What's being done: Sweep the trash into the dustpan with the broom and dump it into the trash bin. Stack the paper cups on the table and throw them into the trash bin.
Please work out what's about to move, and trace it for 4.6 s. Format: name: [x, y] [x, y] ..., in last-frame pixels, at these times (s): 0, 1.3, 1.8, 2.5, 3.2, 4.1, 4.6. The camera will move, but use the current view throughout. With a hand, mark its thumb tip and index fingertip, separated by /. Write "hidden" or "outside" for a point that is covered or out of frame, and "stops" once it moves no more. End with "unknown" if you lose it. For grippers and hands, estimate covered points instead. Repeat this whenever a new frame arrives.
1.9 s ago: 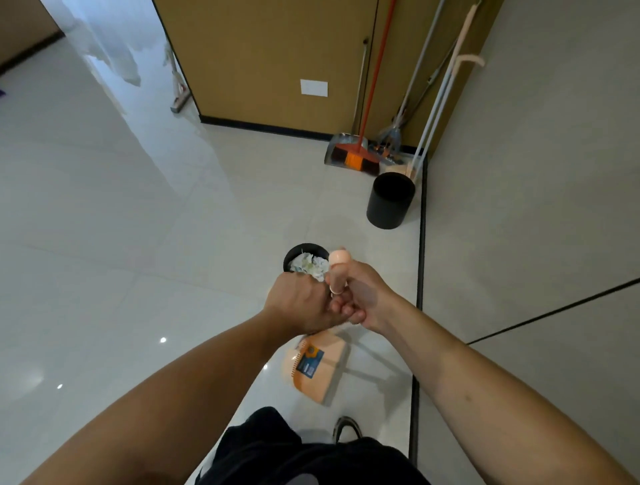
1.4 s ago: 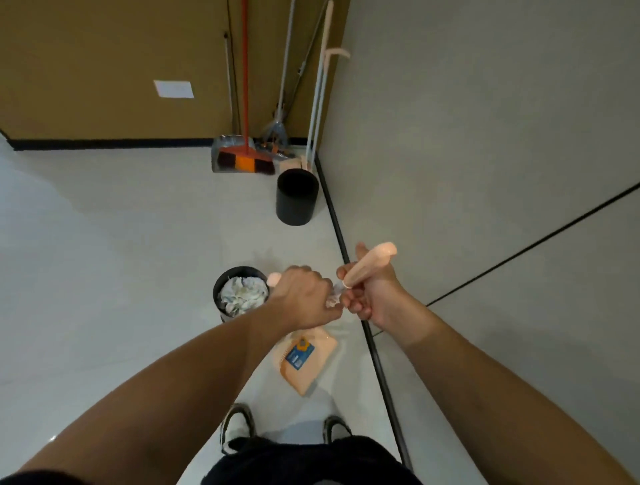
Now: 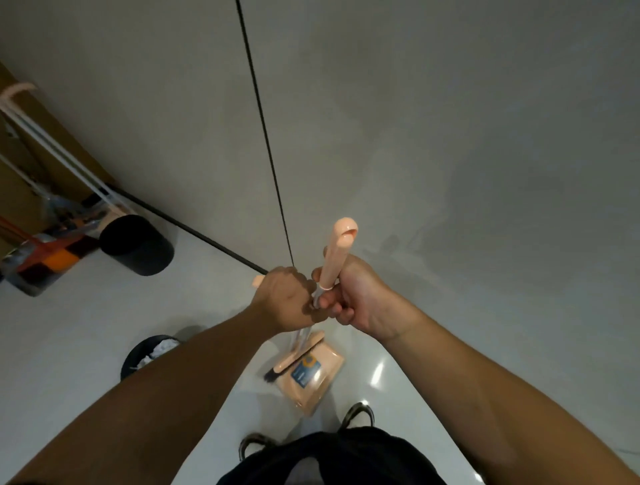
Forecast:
peach broom: [318, 298] [349, 281] hidden hidden hidden hidden hidden
peach dustpan: [309, 374] [334, 369] [334, 369] hidden hidden hidden hidden
left hand: [330, 302]/[301, 304] [348, 322]/[363, 308] outside unknown
right hand: [325, 258]/[317, 279] [396, 339]/[398, 350] outside unknown

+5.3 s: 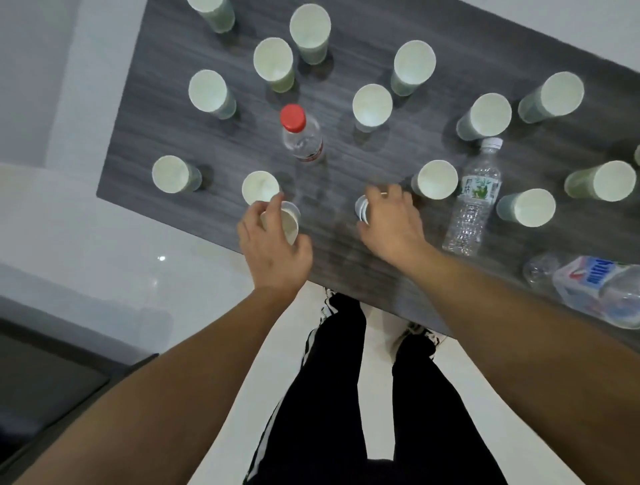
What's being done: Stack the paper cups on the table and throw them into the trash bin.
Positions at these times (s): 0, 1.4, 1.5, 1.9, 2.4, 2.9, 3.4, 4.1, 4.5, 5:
paper cup: [368, 208] [433, 230] [442, 223] [471, 180] [478, 116] [559, 208] outside outside outside [486, 95]
paper cup: [287, 222] [365, 127] [363, 130] [406, 69] [402, 90] [551, 97] [537, 114] [626, 168] [555, 167] outside
left hand: [298, 235]/[277, 196] [381, 140]/[379, 93] [376, 150]/[376, 107] [432, 75]/[429, 34] [430, 91]/[435, 61] [591, 100]/[617, 55] [580, 120]/[599, 83] outside [603, 174]/[613, 149] outside
right hand: [359, 222]/[370, 191] [421, 239]/[446, 219] [429, 233]/[457, 212] [457, 187]/[490, 166] [465, 130]/[482, 96] [544, 204]/[580, 195] outside outside outside [475, 112]/[505, 75]

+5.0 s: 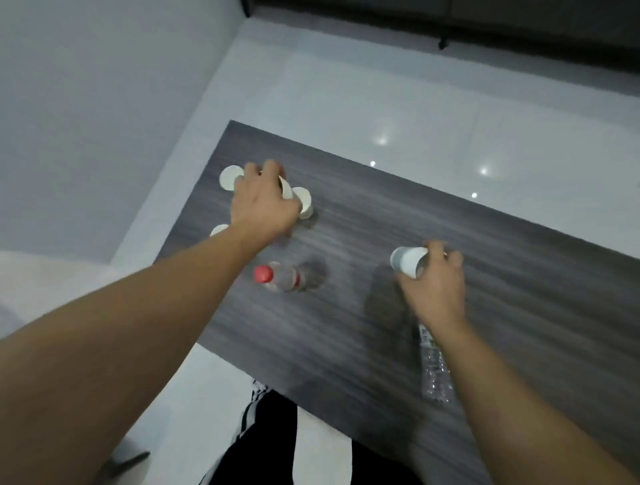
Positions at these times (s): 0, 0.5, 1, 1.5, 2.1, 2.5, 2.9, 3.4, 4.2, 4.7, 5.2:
red-capped plastic bottle: [283, 276] [283, 276] [283, 276] [283, 276] [283, 276] [283, 276] [283, 276] [283, 276] outside hidden hidden
paper cup: [411, 261] [186, 221] [194, 238] [275, 194] [202, 161] [203, 211] [139, 226] [196, 267] hidden hidden hidden
paper cup: [282, 188] [156, 266] [180, 288] [258, 214] [246, 232] [200, 247] [179, 244] hidden hidden hidden hidden
left hand: [292, 200]/[281, 178] [163, 268]/[151, 254] [188, 294]/[177, 275] [259, 222]/[254, 200] [242, 244]/[245, 222] [197, 265]/[195, 233] [180, 256]/[179, 233] [205, 302]/[200, 276] unknown
right hand: [401, 274]/[422, 249] [204, 237]/[211, 208] [209, 251]/[214, 227] [286, 205]/[298, 186] [213, 178]/[220, 154] [214, 221]/[225, 201] [159, 245]/[174, 218] [211, 281]/[250, 237] unknown

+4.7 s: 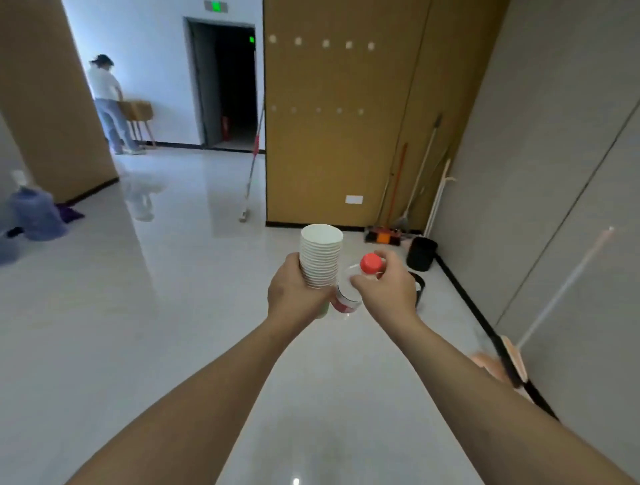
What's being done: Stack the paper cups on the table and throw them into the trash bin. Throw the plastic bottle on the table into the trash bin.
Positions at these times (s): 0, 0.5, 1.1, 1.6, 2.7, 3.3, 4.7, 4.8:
red-capped plastic bottle: [354, 286] [408, 279] [438, 286] [436, 264] [416, 276] stops
paper cup: [320, 260] [370, 252] [404, 267] [402, 253] [400, 274] stops
left hand: [343, 287]/[313, 259] [382, 252]/[366, 238] [420, 258]/[407, 251] [417, 241]/[405, 237] [410, 263]/[402, 260] [409, 260]/[399, 258] [455, 269]/[459, 258] [473, 296]/[492, 292]
right hand: [352, 275]/[370, 250] [413, 258]/[422, 253] [444, 268]/[450, 271] [441, 251]/[446, 252] [423, 266]/[422, 267] [425, 260]/[424, 261] [399, 249]/[362, 229] [392, 266]/[344, 242]

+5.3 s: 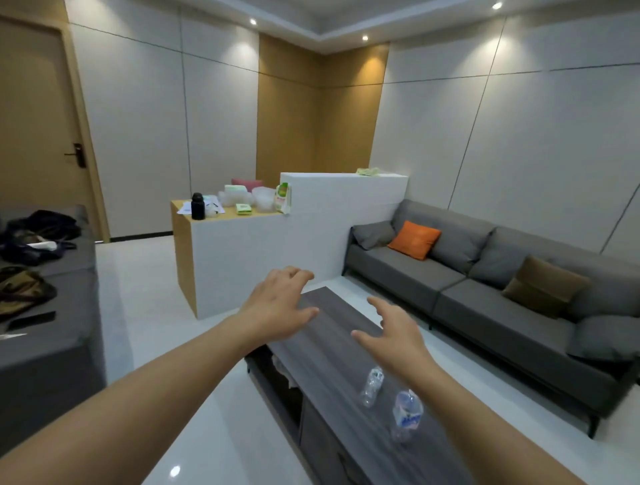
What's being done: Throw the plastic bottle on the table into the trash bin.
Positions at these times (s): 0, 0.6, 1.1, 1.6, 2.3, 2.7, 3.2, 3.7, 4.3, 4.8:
white-capped bottle with green label: [372, 386] [372, 386] [372, 386] [375, 384] [422, 439] outside hidden hidden hidden hidden
large bottle with blue label: [406, 415] [406, 415] [406, 415] [404, 418] [419, 483] outside hidden hidden hidden hidden
left hand: [319, 304]/[312, 270] [357, 333]/[352, 319] [366, 364]/[361, 359] [380, 385]/[366, 384] [412, 436]/[407, 434] outside unknown
right hand: [350, 332]/[366, 297] [401, 360]/[417, 358] [399, 386]/[413, 388] [395, 394]/[416, 395] [414, 451]/[442, 463] outside unknown

